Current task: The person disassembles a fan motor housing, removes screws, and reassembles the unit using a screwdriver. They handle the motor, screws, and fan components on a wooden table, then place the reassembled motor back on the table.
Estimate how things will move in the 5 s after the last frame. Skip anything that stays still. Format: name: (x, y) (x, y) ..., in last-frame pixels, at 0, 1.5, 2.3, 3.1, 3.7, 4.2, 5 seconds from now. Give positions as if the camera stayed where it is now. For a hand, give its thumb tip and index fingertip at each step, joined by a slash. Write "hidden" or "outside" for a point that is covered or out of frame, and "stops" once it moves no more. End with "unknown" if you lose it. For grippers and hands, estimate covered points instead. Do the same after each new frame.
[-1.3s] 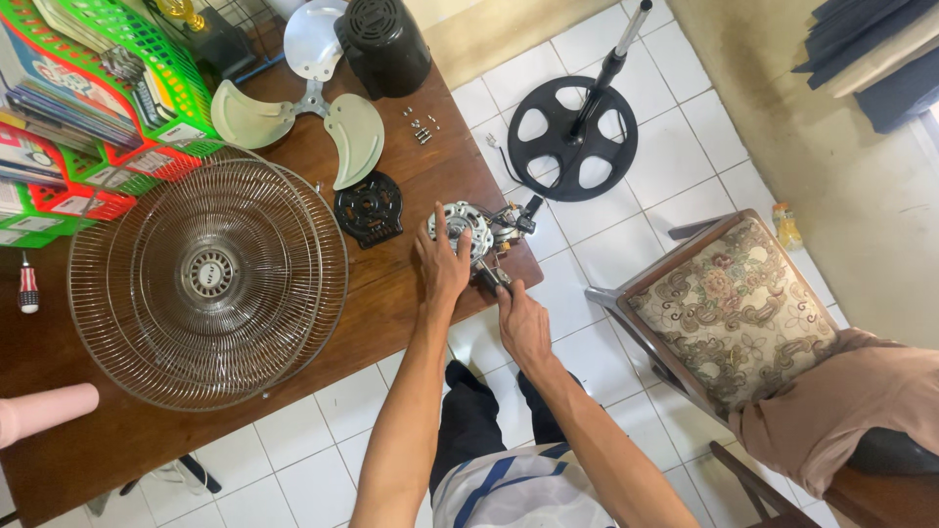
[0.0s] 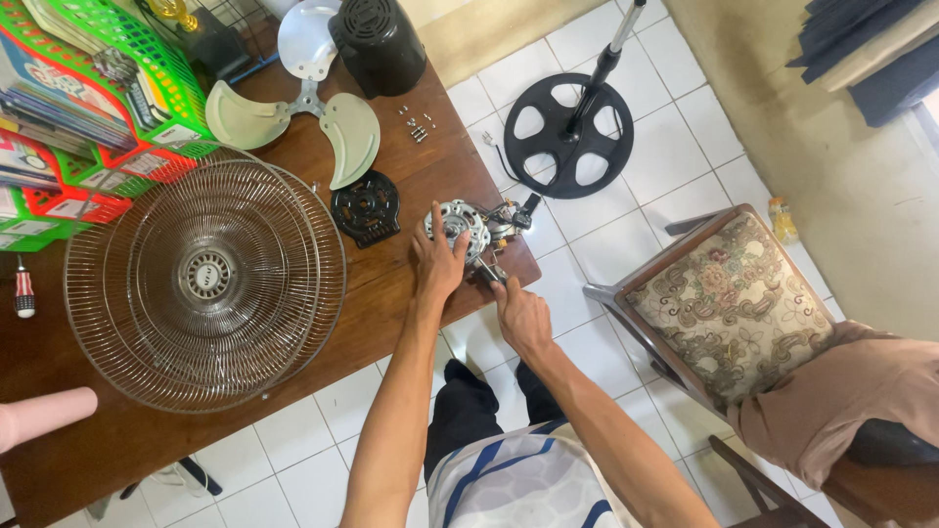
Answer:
black-handled screwdriver: (491, 274) (494, 278) (488, 276) (512, 276) (475, 291) (421, 338) (384, 330)
left hand: (468, 236)/(432, 204) (469, 237)/(431, 206) (468, 241)/(429, 206) (459, 250)/(415, 225) (444, 315)/(434, 289) (424, 366)/(427, 342) (388, 337)/(394, 327)
right hand: (494, 284)/(509, 293) (494, 288)/(509, 303) (491, 285)/(507, 305) (516, 290)/(527, 297) (482, 324)/(478, 303) (432, 361)/(433, 343) (401, 355)/(399, 332)

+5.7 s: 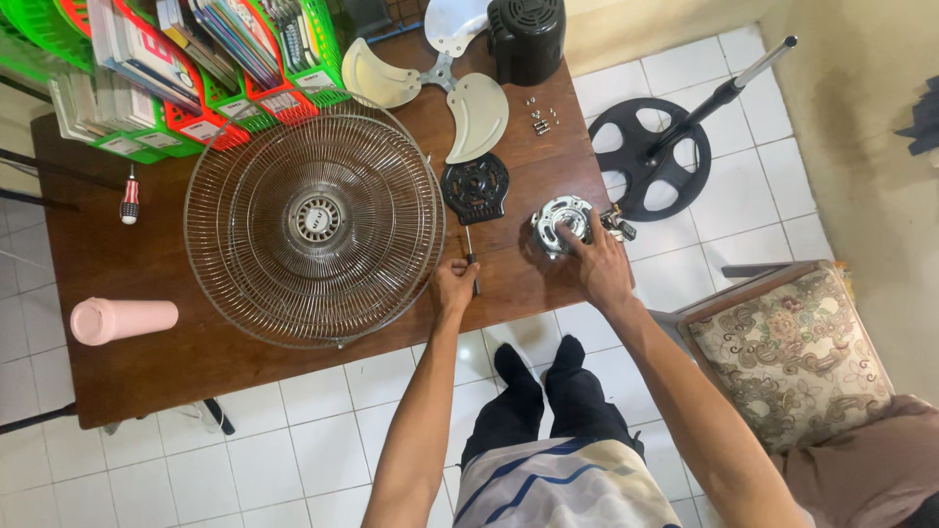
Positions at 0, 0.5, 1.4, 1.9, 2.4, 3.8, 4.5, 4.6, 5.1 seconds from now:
silver fan motor assembly: (566, 226) (566, 231) (570, 233) (569, 235) (566, 232) (562, 240) (564, 240) (564, 241) (557, 244)
black-handled screwdriver: (471, 260) (466, 260) (467, 255) (458, 249) (462, 254) (516, 207) stops
left hand: (476, 265)/(467, 267) (472, 262)/(462, 264) (471, 271)/(456, 267) (467, 264)/(455, 258) (468, 269)/(459, 269) (521, 225)/(503, 226) (520, 224)/(502, 225) (514, 226)/(503, 232) (541, 250)/(526, 248)
right hand: (570, 257)/(557, 225) (585, 260)/(559, 228) (570, 266)/(563, 230) (601, 245)/(602, 226) (588, 240)/(589, 223) (583, 238)/(580, 226) (587, 230)/(588, 227) (586, 228)/(591, 221) (573, 242)/(575, 213)

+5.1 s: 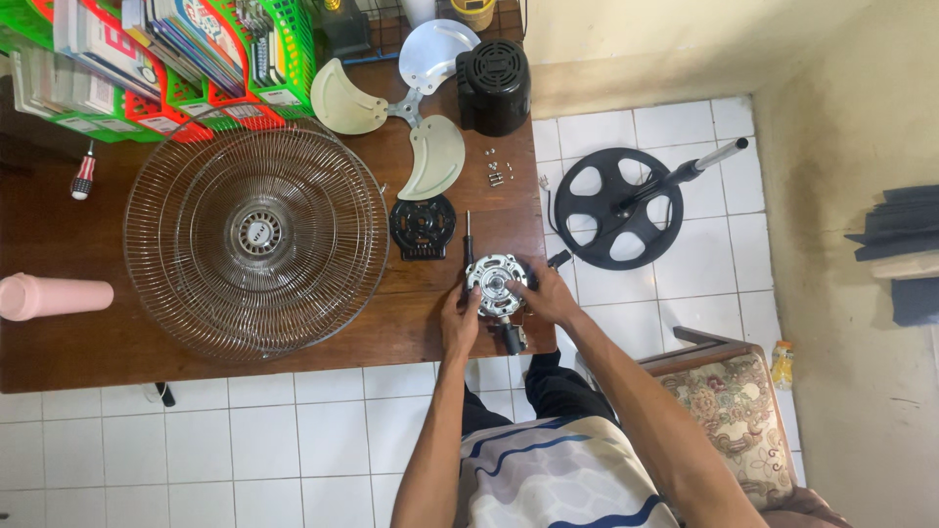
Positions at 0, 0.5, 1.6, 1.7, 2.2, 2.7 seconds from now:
silver fan motor assembly: (496, 285) (505, 292) (514, 293) (520, 293) (540, 283) (572, 234)
left hand: (478, 288)/(469, 281) (486, 292)/(478, 281) (486, 292)/(487, 279) (489, 293)/(491, 281) (491, 286)/(501, 268) (522, 254)/(520, 213)
right hand: (509, 285)/(519, 257) (518, 294)/(529, 267) (538, 287)/(543, 278) (547, 287)/(550, 274) (619, 279)/(595, 257) (613, 277)/(636, 223)

